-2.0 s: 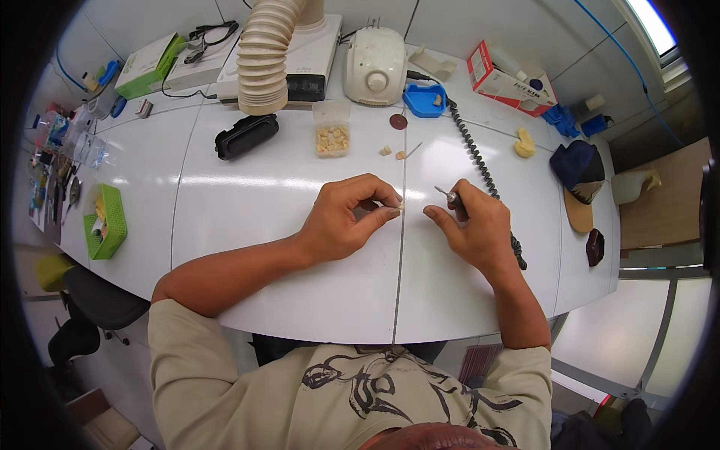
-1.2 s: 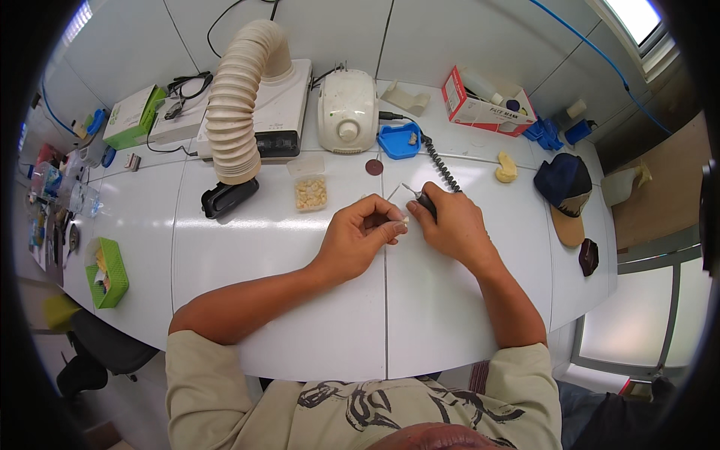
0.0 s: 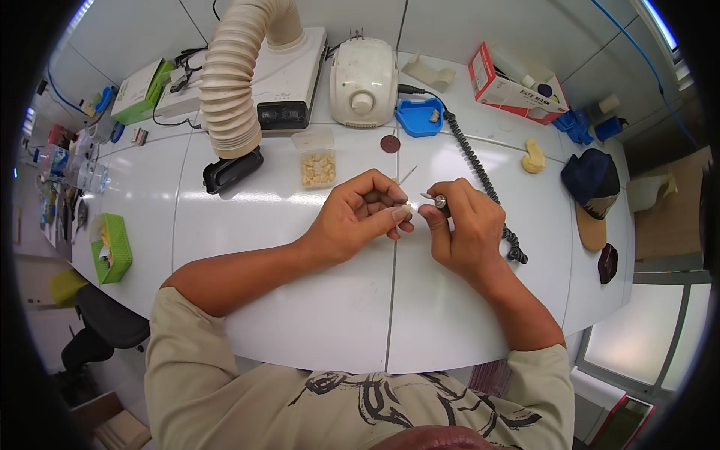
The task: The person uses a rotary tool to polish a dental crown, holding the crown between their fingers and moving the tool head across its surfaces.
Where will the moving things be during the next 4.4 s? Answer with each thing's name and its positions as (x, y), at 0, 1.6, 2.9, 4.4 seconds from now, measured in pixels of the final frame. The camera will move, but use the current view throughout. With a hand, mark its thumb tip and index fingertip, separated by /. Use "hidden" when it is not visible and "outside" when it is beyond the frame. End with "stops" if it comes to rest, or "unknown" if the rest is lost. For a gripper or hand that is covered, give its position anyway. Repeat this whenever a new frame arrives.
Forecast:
rotary handpiece with coiled cord: (442, 205) (434, 220) hidden (434, 225)
small ivory dental crown: (407, 209) (411, 223) (412, 224) (415, 230)
left hand: (400, 211)/(400, 205) (401, 226)/(405, 220) (404, 229)/(407, 222) (403, 233)/(407, 226)
right hand: (413, 208)/(437, 201) (400, 230)/(441, 220) unknown

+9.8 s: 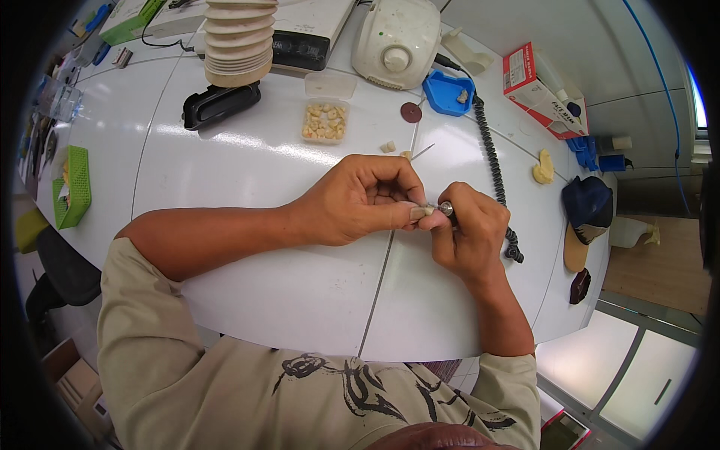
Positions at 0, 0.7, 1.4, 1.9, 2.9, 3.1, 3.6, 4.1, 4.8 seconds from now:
rotary handpiece with coiled cord: hidden (449, 211) (448, 210) (448, 212) (436, 214) (432, 212) (431, 211) (443, 205) (444, 205)
small ivory dental crown: (429, 210) (430, 210) (430, 212) (428, 212) (413, 212) (406, 209) (406, 204) (419, 201) (422, 202)
left hand: (418, 215)/(421, 205) (417, 216)/(420, 206) (418, 217)/(420, 207) (418, 218)/(419, 207) (404, 215)/(403, 207) (396, 208)/(399, 200) (396, 207)/(398, 198) (407, 204)/(411, 194) (408, 207)/(413, 198)

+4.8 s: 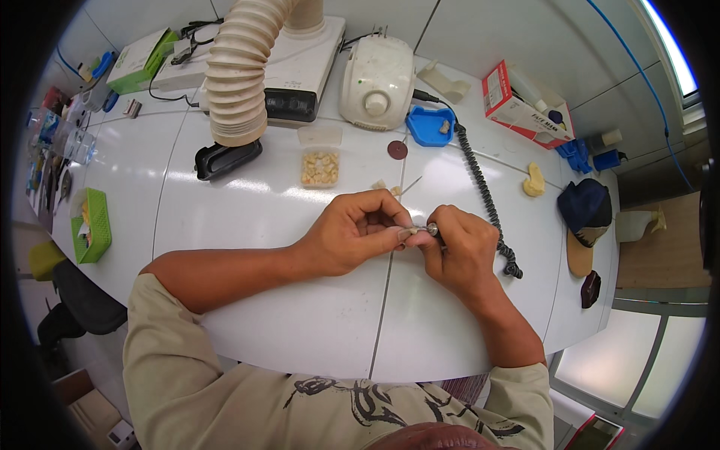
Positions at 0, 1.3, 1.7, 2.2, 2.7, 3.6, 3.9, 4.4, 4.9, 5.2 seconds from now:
small ivory dental crown: (413, 231) (416, 237) (417, 238) (417, 239) stops
left hand: (400, 236)/(404, 228) (406, 240)/(411, 234) (405, 241)/(410, 234) (405, 243)/(410, 236) (406, 244)/(410, 237) (406, 245)/(409, 236) (406, 244)/(409, 237) (407, 246)/(410, 239) stops

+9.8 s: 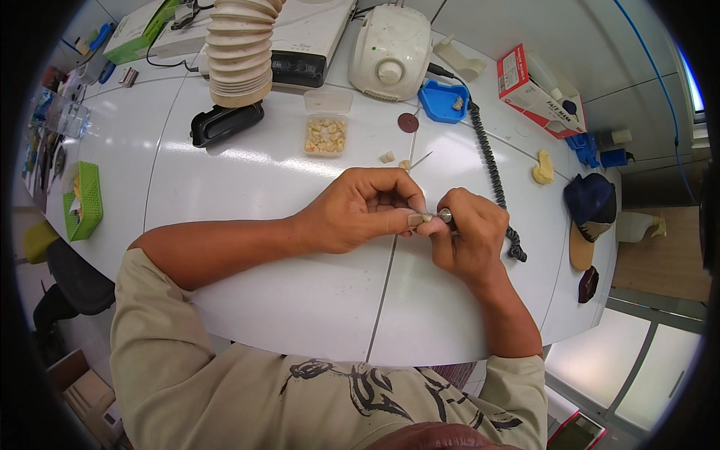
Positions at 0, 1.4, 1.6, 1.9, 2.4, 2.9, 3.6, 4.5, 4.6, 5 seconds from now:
rotary handpiece with coiled cord: (448, 217) (447, 217) (447, 217) (447, 217) (447, 217) (458, 203) (452, 191) (451, 198) (454, 196) (458, 186)
small ivory dental crown: (426, 217) (426, 217) (426, 216) (426, 217) (423, 204) (418, 189) (419, 179) stops
right hand: (408, 223)/(449, 220) (408, 222)/(449, 220) (408, 222)/(450, 220) (409, 221)/(450, 221) (409, 221)/(450, 220) (410, 208)/(458, 207) (421, 188)/(454, 193) (427, 187)/(450, 195) (427, 186)/(451, 193) (423, 184)/(458, 187)

